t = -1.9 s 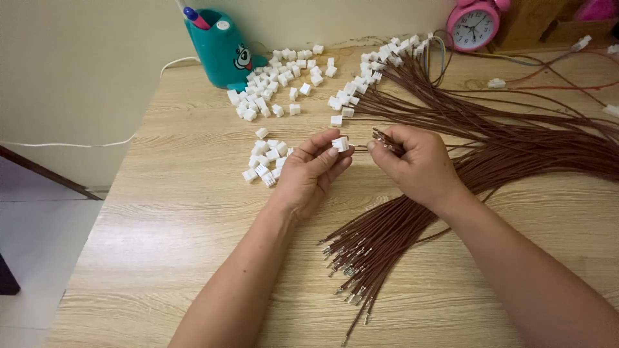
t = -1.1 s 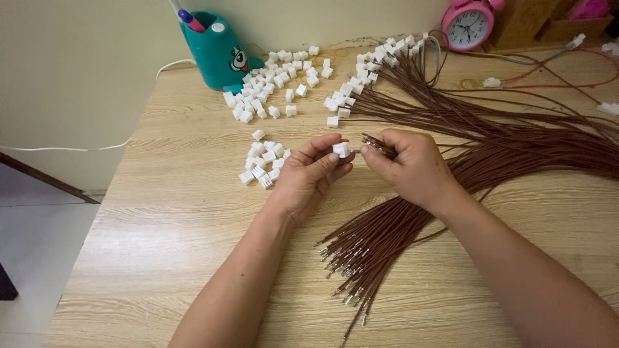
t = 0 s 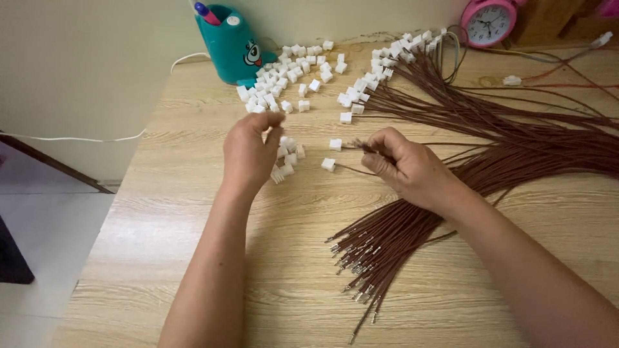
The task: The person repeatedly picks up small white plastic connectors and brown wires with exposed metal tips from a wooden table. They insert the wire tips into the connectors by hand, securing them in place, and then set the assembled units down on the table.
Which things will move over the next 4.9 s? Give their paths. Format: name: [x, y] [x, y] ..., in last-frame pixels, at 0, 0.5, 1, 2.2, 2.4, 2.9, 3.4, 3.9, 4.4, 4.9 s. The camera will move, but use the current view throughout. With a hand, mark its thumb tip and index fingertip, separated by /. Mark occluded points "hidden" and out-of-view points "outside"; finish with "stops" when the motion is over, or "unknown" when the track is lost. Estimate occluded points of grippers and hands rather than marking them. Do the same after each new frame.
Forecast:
small bunch of brown wires: [372, 149] [386, 139] [388, 136] [396, 135] [397, 137] [398, 136] [398, 138] [399, 138] [397, 141] [389, 151]
left hand: [280, 129]/[284, 118] [305, 151]/[301, 138] [357, 150]/[361, 139] [353, 146]/[360, 142] [351, 148]/[356, 136] [348, 149]/[354, 134] [344, 146]/[349, 134] [350, 152]/[348, 130] [351, 154]/[347, 131] [359, 160]/[357, 141]
right hand: [368, 158]/[372, 156] [378, 146]/[380, 154] [378, 145]/[376, 149] [382, 147]/[380, 142] [381, 145]/[380, 140] [382, 148]/[383, 142] [381, 148]/[381, 141] [382, 150]/[383, 145] [382, 152]/[382, 148] [379, 165]/[385, 158]

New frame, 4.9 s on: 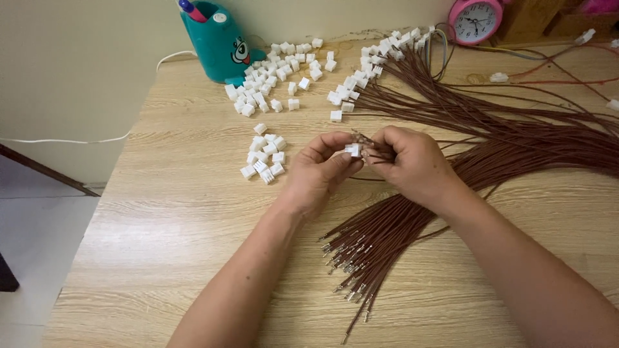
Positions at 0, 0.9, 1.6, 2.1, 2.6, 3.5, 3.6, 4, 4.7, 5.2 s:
small bunch of brown wires: [378, 149] [362, 168] [359, 159] [380, 138] [385, 138] [402, 132] [401, 133] [399, 133] [389, 141] [391, 136]
white plastic connector: [353, 150] [328, 156] hidden hidden hidden hidden hidden hidden hidden hidden
left hand: [349, 158]/[347, 139] [280, 165]/[279, 151] [283, 163]/[278, 155] [344, 148]/[344, 133] [347, 146]/[349, 142] [335, 147]/[340, 129] [335, 148]/[340, 131] [337, 149]/[342, 132] [342, 154]/[346, 137] [344, 154]/[347, 136]
right hand: [369, 163]/[374, 156] [362, 184]/[362, 171] [363, 172]/[359, 162] [368, 145]/[371, 155] [364, 144]/[368, 146] [376, 140]/[377, 138] [373, 141]/[374, 138] [374, 144]/[375, 139] [369, 150]/[377, 155] [375, 141]/[384, 155]

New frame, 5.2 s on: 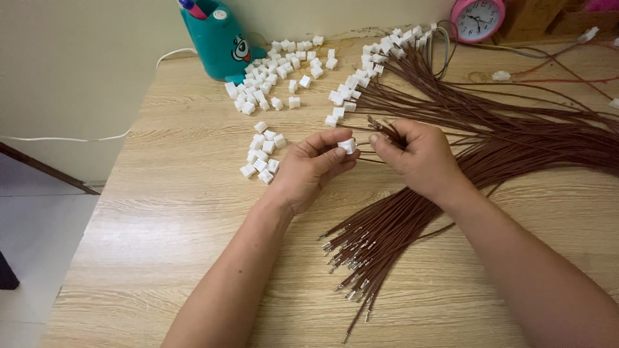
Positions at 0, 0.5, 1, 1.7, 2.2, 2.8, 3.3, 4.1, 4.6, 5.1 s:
small bunch of brown wires: [392, 134] [384, 145] [399, 130] [365, 156] [377, 138] [380, 142] [399, 130] [398, 133] [398, 137] [393, 140]
white plastic connector: [347, 146] [347, 146] [328, 147] hidden hidden hidden hidden hidden hidden hidden
left hand: [345, 152]/[348, 134] [347, 151]/[351, 134] [324, 150]/[330, 134] [282, 146]/[279, 126] [310, 138]/[309, 128] [343, 140]/[346, 138] [338, 146]/[340, 127] [326, 130]/[332, 121] [333, 142]/[336, 127] [336, 145]/[338, 130]
right hand: [376, 139]/[385, 153] [364, 149]/[375, 157] [374, 123]/[378, 145] [353, 167]/[357, 156] [363, 145]/[362, 151] [365, 149]/[370, 141] [375, 133]/[375, 136] [378, 135]/[378, 141] [378, 139]/[381, 148] [375, 143]/[381, 149]

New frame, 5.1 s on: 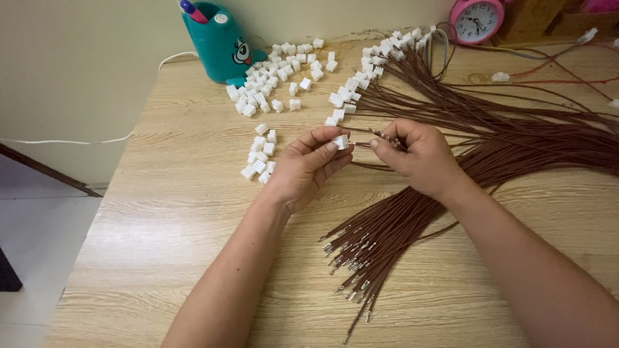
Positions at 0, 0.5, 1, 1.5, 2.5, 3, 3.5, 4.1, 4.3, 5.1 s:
small bunch of brown wires: [393, 141] [392, 144] [392, 142] [386, 143] [380, 153] [379, 153] [379, 156] [381, 154] [362, 171] [361, 162]
white plastic connector: [341, 142] [345, 145] [346, 147] [345, 146] [347, 145] [348, 145] [352, 148] [343, 144] [327, 161] hidden
left hand: [336, 146]/[338, 131] [341, 149]/[342, 135] [343, 151]/[345, 136] [343, 149]/[344, 135] [343, 149]/[346, 134] [342, 149]/[346, 134] [348, 151]/[349, 137] [339, 146]/[341, 134] [314, 146]/[317, 127] [281, 180]/[270, 160]
right hand: [375, 144]/[381, 149] [374, 145]/[380, 154] [373, 143]/[376, 157] [371, 147]/[373, 149] [361, 159]/[362, 148] [363, 156]/[364, 148] [362, 158]/[362, 153] [367, 150]/[363, 144] [357, 177]/[346, 170] [373, 171]/[357, 158]

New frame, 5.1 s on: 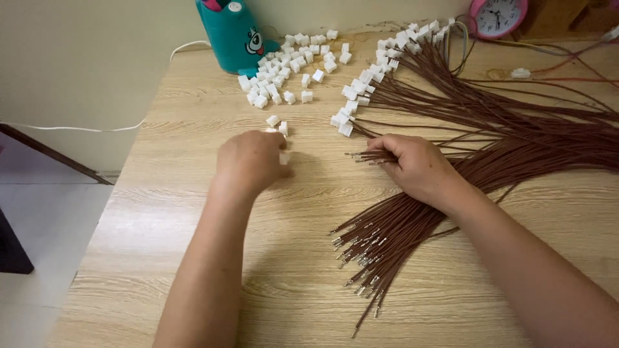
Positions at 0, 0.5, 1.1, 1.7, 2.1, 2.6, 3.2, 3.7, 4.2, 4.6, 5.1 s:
small bunch of brown wires: [374, 157] [395, 141] [410, 128] [420, 129] [421, 129] [423, 127] [421, 129] [414, 135] [421, 132] stops
left hand: [293, 173]/[282, 152] [291, 157]/[286, 146] [346, 132]/[357, 117] [350, 134]/[357, 119] [347, 136]/[354, 120] [348, 135]/[356, 120] [352, 138]/[357, 125] [355, 138]/[360, 125] [347, 134]/[353, 122] stops
right hand: [387, 166]/[371, 152] [376, 147]/[380, 130] [388, 128]/[387, 132] [387, 128]/[388, 124] [393, 129]/[393, 135] [389, 134]/[392, 131] [387, 134]/[389, 130] [386, 136]/[390, 143] [392, 140]/[395, 148] [391, 137]/[391, 143] [389, 137]/[390, 138]

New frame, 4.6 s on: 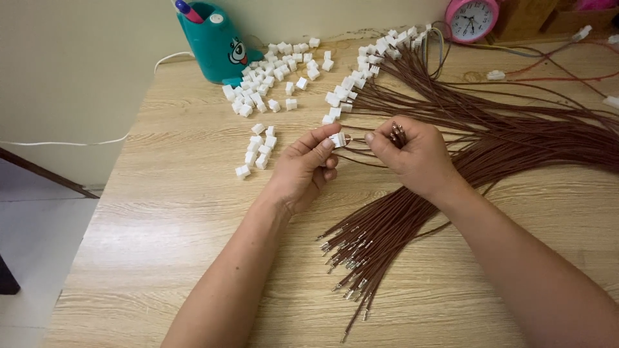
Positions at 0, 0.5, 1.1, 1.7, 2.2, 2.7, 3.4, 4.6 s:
small bunch of brown wires: [398, 136] [397, 137] [393, 139] [395, 136] [377, 146] [384, 144] [396, 136] [397, 136]
white plastic connector: hidden hidden hidden hidden hidden hidden [325, 152] [334, 136]
left hand: [333, 142]/[338, 128] [332, 141]/[337, 128] [334, 144]/[339, 131] [336, 144]/[339, 134] [351, 141]/[350, 125] [344, 142]/[347, 138] [322, 137]/[324, 117] [328, 140]/[339, 127]
right hand: [371, 141]/[372, 147] [369, 141]/[370, 142] [365, 142]/[365, 141] [372, 127]/[369, 132] [357, 142]/[359, 163] [364, 144]/[359, 143] [368, 138]/[367, 139] [367, 142]/[369, 136]

